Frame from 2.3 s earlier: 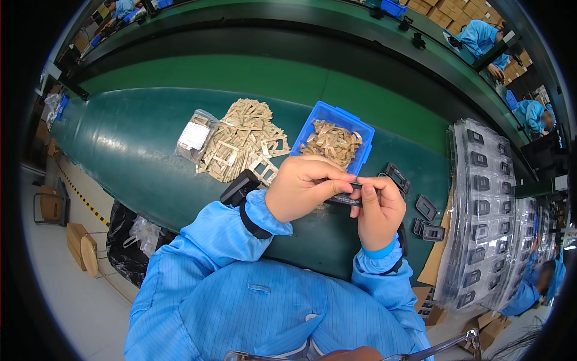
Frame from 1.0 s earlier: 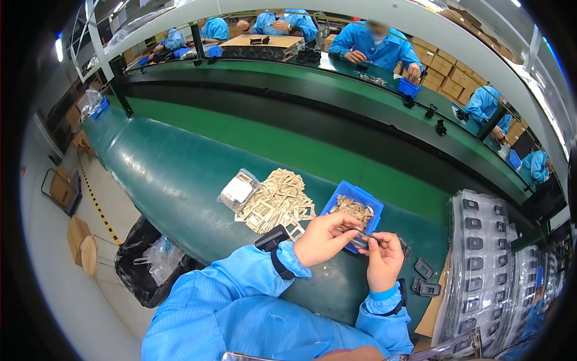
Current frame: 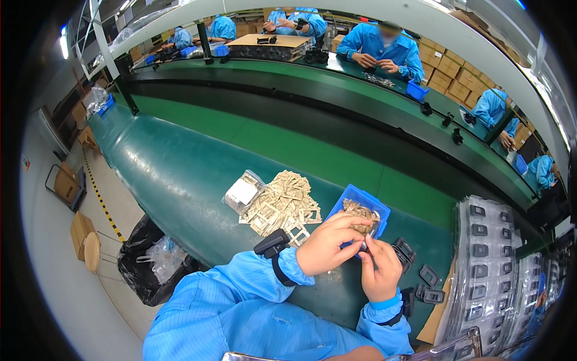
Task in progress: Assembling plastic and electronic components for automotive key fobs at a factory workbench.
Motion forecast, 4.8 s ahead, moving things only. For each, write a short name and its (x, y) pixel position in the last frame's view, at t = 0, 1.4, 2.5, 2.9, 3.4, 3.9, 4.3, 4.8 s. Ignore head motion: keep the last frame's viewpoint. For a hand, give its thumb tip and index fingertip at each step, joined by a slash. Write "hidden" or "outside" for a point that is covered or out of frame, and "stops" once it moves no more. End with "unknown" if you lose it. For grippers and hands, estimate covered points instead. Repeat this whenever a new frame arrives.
black plastic key fob frame: (362, 245) (380, 235) (385, 242) (366, 254) (364, 254) stops
left hand: (360, 245)/(362, 240) (336, 216)/(340, 212) (340, 219)/(354, 210) (358, 250)/(368, 238) (357, 258)/(367, 245) (358, 256)/(366, 247) (358, 256)/(365, 248) (359, 251)/(365, 244)
right hand: (361, 253)/(368, 236) (383, 250)/(391, 230) (387, 243)/(391, 234) (365, 254)/(368, 244) (365, 256)/(368, 247) (365, 256)/(368, 249) (366, 256)/(368, 249) (380, 249)/(372, 246)

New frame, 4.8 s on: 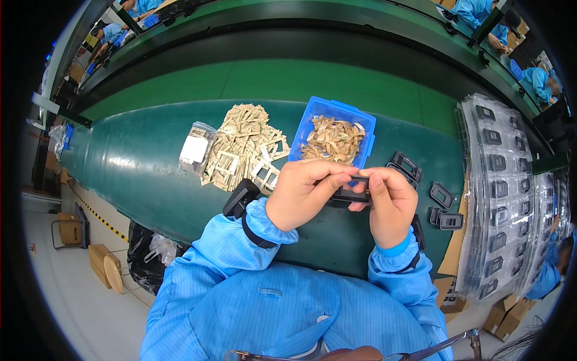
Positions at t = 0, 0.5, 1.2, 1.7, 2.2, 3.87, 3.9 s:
black plastic key fob frame: (350, 190) (351, 189) (408, 165) (409, 160) stops
paper-backed adhesive gasket: (265, 176) (265, 176) (267, 177) (269, 178) (286, 185) (362, 156) (362, 156)
left hand: (345, 181)/(352, 171) (345, 181)/(347, 175) (321, 148)/(323, 136) (279, 194)/(272, 188) (281, 197)/(282, 189) (321, 156)/(321, 153) (320, 155)/(320, 151)
right hand: (373, 175)/(361, 173) (376, 167)/(363, 176) (429, 159)/(427, 163) (423, 182)/(427, 178) (320, 185)/(321, 177) (367, 159)/(363, 152) (368, 159)/(364, 152)

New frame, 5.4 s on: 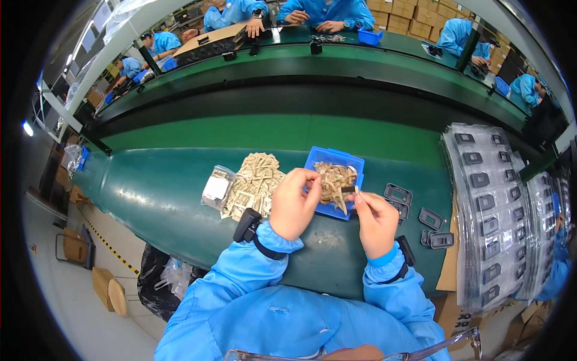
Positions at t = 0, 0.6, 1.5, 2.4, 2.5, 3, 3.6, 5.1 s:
black plastic key fob frame: (441, 240) (441, 240) (441, 240) (441, 240) (441, 240) (441, 239) (381, 266) (319, 262)
black plastic key fob frame: (431, 218) (431, 218) (431, 218) (431, 218) (431, 218) (430, 218) (396, 236) (396, 236)
black plastic key fob frame: (426, 238) (426, 238) (426, 238) (426, 238) (426, 238) (414, 247) (398, 259) (398, 257)
black plastic key fob shell: hidden hidden hidden hidden hidden hidden (389, 270) (382, 261)
paper-backed adhesive gasket: (346, 193) (349, 193) (358, 179) (371, 184) (373, 190) (452, 257) (432, 251) (323, 261)
small beige paper scrap: hidden (283, 124) (297, 123) hidden hidden hidden hidden hidden
left hand: (319, 183)/(317, 179) (338, 201)/(340, 192) (296, 139)/(295, 126) (325, 170)/(324, 169) (342, 190)/(342, 186) (423, 257)/(439, 239) (366, 271)/(375, 262) (308, 273)/(310, 256)
right hand: (356, 200)/(352, 195) (356, 199)/(357, 182) (352, 194)/(361, 187) (360, 192)/(369, 189) (370, 207)/(381, 205) (444, 268)/(449, 269) (426, 269)/(433, 270) (332, 274)/(334, 263)

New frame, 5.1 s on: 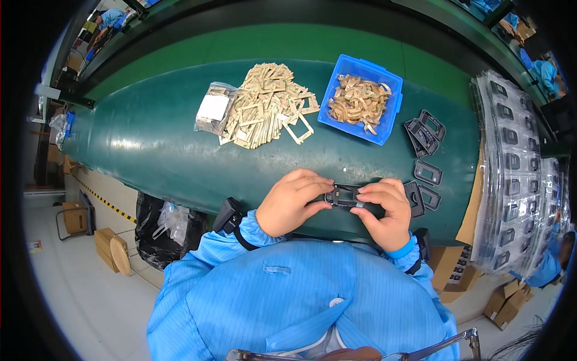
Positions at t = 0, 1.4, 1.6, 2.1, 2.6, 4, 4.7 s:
black plastic key fob frame: (345, 196) (346, 197) (344, 199) (344, 202) (348, 193) (385, 120) (395, 115)
left hand: (326, 208)/(331, 188) (324, 213)/(334, 201) (329, 225)/(339, 212) (333, 204)/(340, 187) (338, 189)/(341, 181) (364, 106)/(361, 95) (381, 108)/(378, 102)
right hand: (356, 211)/(360, 198) (355, 207)/(360, 193) (362, 199)/(367, 190) (359, 207)/(360, 200) (348, 198)/(356, 191) (384, 140)/(391, 127) (395, 134)/(407, 116)

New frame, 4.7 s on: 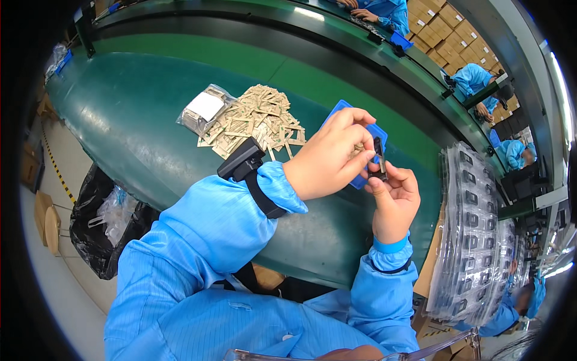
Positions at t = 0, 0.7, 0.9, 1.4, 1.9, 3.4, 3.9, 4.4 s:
black plastic key fob frame: (380, 159) (364, 171) (363, 172) (367, 173) (370, 176) (372, 174) (369, 177) (369, 166)
left hand: (367, 152)/(366, 146) (359, 149)/(365, 131) (367, 174)/(375, 160) (364, 175)/(374, 164) (364, 175)/(373, 165) (367, 169)/(359, 167) (369, 164)/(369, 157) (360, 156)/(362, 148)
right hand: (371, 180)/(385, 165) (386, 171)/(376, 160) (386, 173)/(376, 163) (375, 178)/(378, 169) (377, 177)/(380, 170) (375, 179)/(385, 161) (387, 174)/(380, 164) (373, 180)/(375, 157)

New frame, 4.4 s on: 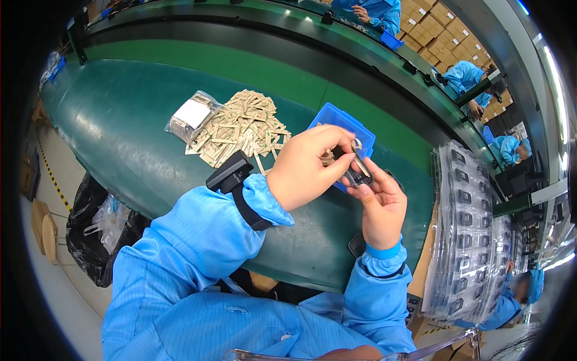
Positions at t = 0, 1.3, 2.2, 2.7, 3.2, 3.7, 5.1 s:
black plastic key fob frame: (357, 169) (357, 163) (361, 162) (365, 165) (354, 179) stops
left hand: (348, 158)/(350, 151) (347, 172)/(351, 163) (326, 137)/(324, 133) (321, 140)/(327, 134) (347, 161)/(355, 148) (346, 180)/(358, 165) (349, 175)/(356, 166)
right hand: (362, 183)/(364, 159) (348, 186)/(359, 167) (355, 184)/(367, 166) (380, 175)/(376, 160) (368, 182)/(361, 165) (359, 179)/(362, 171) (370, 176)/(365, 172)

